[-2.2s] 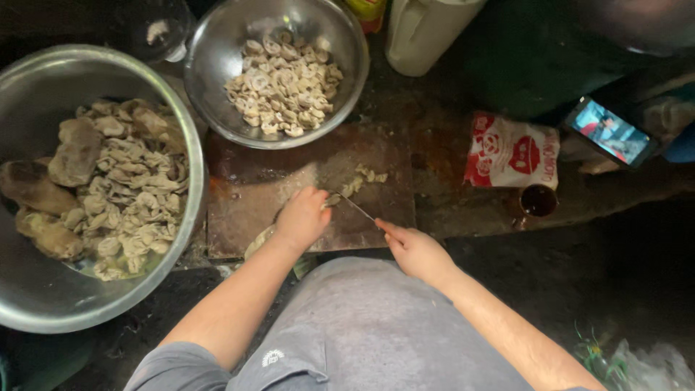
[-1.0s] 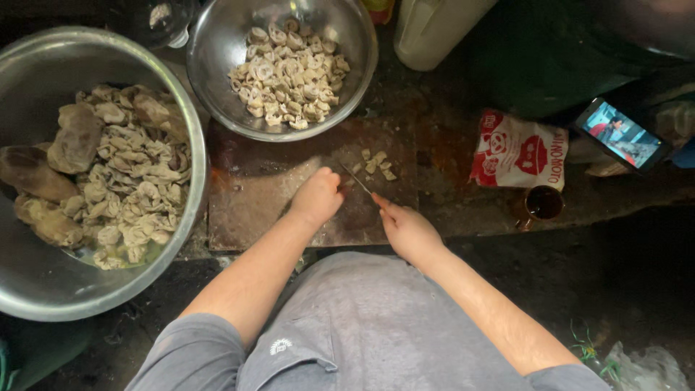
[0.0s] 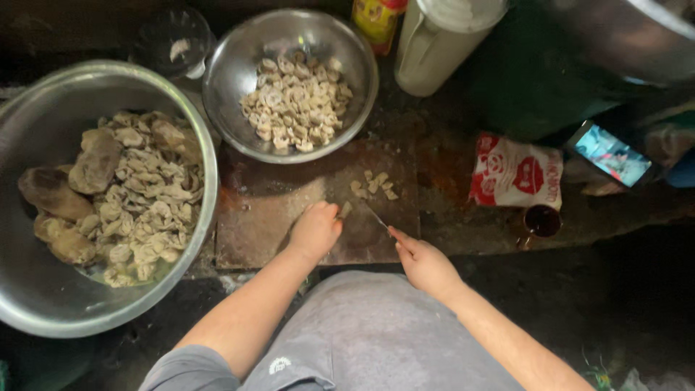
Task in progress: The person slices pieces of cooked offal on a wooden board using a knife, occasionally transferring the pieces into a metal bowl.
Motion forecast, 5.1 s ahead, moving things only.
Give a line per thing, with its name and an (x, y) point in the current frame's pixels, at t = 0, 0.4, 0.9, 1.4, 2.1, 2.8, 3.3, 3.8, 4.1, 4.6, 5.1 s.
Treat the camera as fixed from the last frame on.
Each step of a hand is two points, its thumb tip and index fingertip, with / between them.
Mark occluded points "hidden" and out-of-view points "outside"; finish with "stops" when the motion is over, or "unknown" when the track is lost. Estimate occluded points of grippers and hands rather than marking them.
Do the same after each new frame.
kitchen knife with blue handle: (378, 219) (371, 221) (361, 212) (368, 224) (375, 212) (360, 210) (362, 222) (354, 221) (372, 217) (367, 219) (363, 225)
strip of cooked intestine: (342, 212) (345, 202) (341, 206) (341, 207) (349, 205) (323, 249) (323, 249) (325, 245) (335, 235) (335, 240) (335, 243)
right hand: (397, 247)/(390, 228) (400, 254)/(388, 232) (386, 240)/(376, 222) (392, 253)/(382, 232) (393, 243)/(386, 223) (380, 238)/(373, 218) (389, 256)/(380, 235) (378, 251)/(368, 230) (387, 245)/(381, 223) (384, 243)/(375, 224) (391, 256)/(380, 235)

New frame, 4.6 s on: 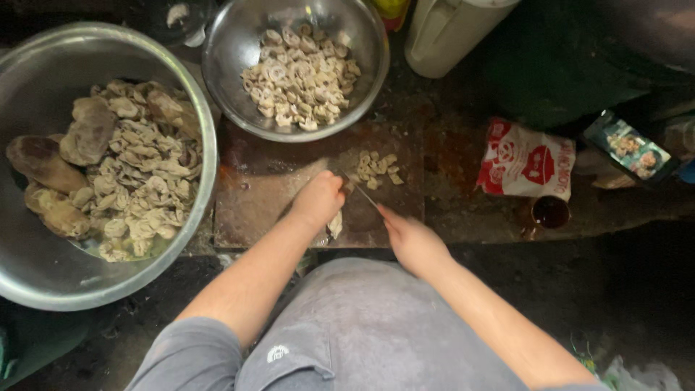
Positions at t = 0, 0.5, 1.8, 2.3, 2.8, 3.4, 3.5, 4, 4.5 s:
kitchen knife with blue handle: (370, 200) (366, 206) (364, 204) (367, 204) (359, 210) (364, 205) (365, 206) (358, 214) (388, 235)
strip of cooked intestine: (336, 220) (335, 223) (340, 213) (339, 208) (335, 204) (336, 196) (335, 198) (335, 200) (325, 199)
left hand: (341, 192)/(337, 191) (341, 199)/(335, 194) (340, 200)/(335, 195) (339, 208)/(329, 202) (338, 207)/(334, 203) (337, 206)/(332, 191) (339, 207)/(331, 191) (332, 202)/(329, 202) (320, 202)/(317, 198)
right hand: (387, 225)/(378, 205) (394, 239)/(383, 217) (392, 239)/(380, 216) (391, 235)/(380, 215) (386, 241)/(373, 220) (388, 238)/(378, 215) (389, 238)/(378, 215) (381, 241)/(369, 220) (414, 260)/(403, 241)

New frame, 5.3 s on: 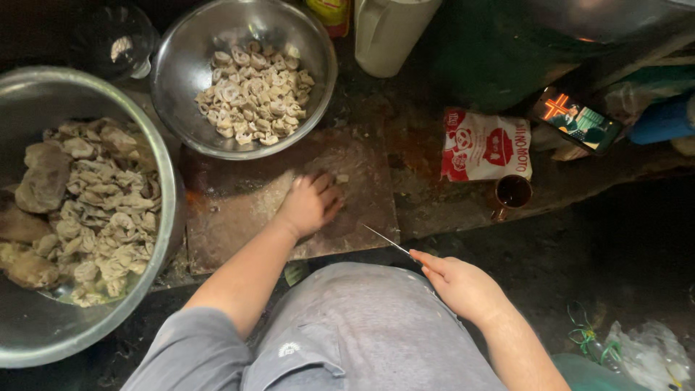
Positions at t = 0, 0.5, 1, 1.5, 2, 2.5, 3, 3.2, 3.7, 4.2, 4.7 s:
kitchen knife with blue handle: (394, 243) (389, 236) (389, 234) (396, 231) (394, 237) (373, 234) (370, 232) (365, 231) (369, 232) (376, 230) (380, 235)
strip of cooked intestine: hidden hidden hidden hidden hidden hidden hidden (126, 269) (123, 252) (66, 223) outside
handful of sliced offal pieces: (329, 192) (313, 193) (242, 89) hidden hidden hidden hidden hidden hidden hidden hidden
left hand: (337, 204)/(338, 191) (321, 203)/(316, 195) (262, 92)/(242, 63) (321, 193)/(335, 174) (311, 206)/(316, 204) (230, 145)/(213, 102) (91, 270)/(84, 256) (131, 269)/(116, 257) (131, 258)/(114, 247) (36, 229)/(23, 219) outside
right hand: (425, 269)/(412, 251) (414, 257)/(409, 237) (415, 256)/(409, 237) (419, 251)/(415, 233) (416, 259)/(413, 239) (398, 254)/(394, 235) (394, 251)/(390, 233) (390, 249)/(387, 233) (394, 252)/(389, 233) (401, 252)/(396, 233) (405, 255)/(400, 235)

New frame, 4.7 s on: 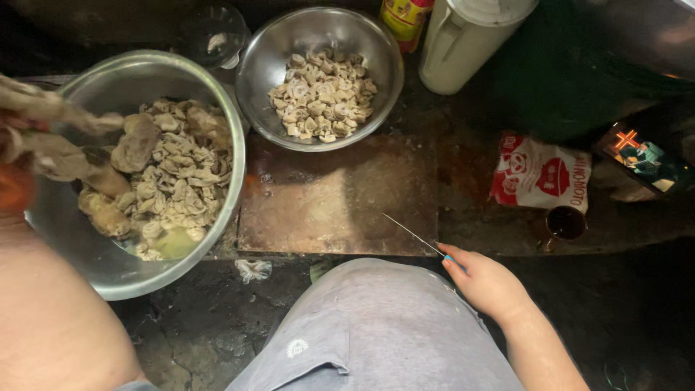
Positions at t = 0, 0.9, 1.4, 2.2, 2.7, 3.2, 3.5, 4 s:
kitchen knife with blue handle: (421, 240) (432, 237) (421, 214) (403, 217) (404, 213) (385, 203) (392, 217) (384, 216)
strip of cooked intestine: (54, 130) (349, 195) (299, 219) stops
left hand: (47, 127)/(31, 106) (330, 216)/(326, 202) (360, 198)/(361, 193) (372, 203)/(365, 200) (370, 206)/(360, 204) (368, 211)/(360, 206) (362, 213)/(356, 205) (363, 220)/(354, 207)
right hand: (444, 263)/(441, 244) (452, 262)/(451, 246) (435, 241)/(436, 232) (419, 241)/(420, 234) (417, 232)/(418, 225) (403, 226)/(402, 219) (413, 240)/(412, 230) (403, 235)/(401, 227)

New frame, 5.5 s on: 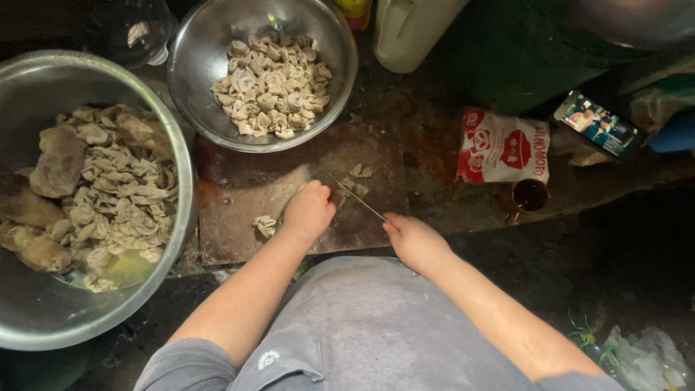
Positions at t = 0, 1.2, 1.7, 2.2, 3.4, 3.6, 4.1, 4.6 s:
kitchen knife with blue handle: (365, 204) (364, 211) (351, 208) (343, 211) (360, 214) (344, 201) (353, 216) (363, 211)
strip of cooked intestine: (269, 225) (269, 225) (267, 229) (265, 225) (329, 198) stops
left hand: (336, 199)/(327, 201) (329, 208)/(323, 201) (328, 215)/(321, 206) (326, 214)/(319, 212) (329, 205)/(323, 206) (329, 208)/(323, 205) (327, 211)/(322, 211) (330, 206)/(325, 205)
right hand: (384, 223)/(384, 215) (387, 235)/(385, 223) (375, 226)/(375, 218) (363, 231)/(363, 224) (378, 232)/(377, 224) (364, 220)/(364, 212) (373, 235)/(374, 227) (378, 230)/(379, 222)

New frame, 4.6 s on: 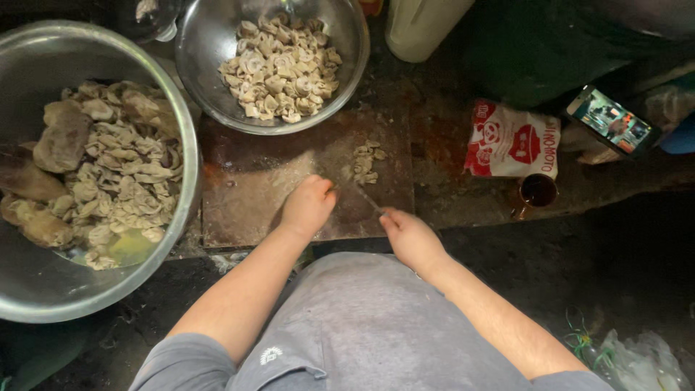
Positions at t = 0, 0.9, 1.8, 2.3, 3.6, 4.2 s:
kitchen knife with blue handle: (367, 199) (368, 204) (364, 199) (344, 191) (364, 210) (350, 209)
strip of cooked intestine: (333, 190) (337, 192) (338, 189) (335, 192) (320, 199) (320, 208)
right hand: (382, 218)/(383, 211) (387, 226)/(388, 218) (389, 226)/(389, 215) (366, 210)/(365, 204) (384, 228)/(385, 219) (370, 225)/(368, 217)

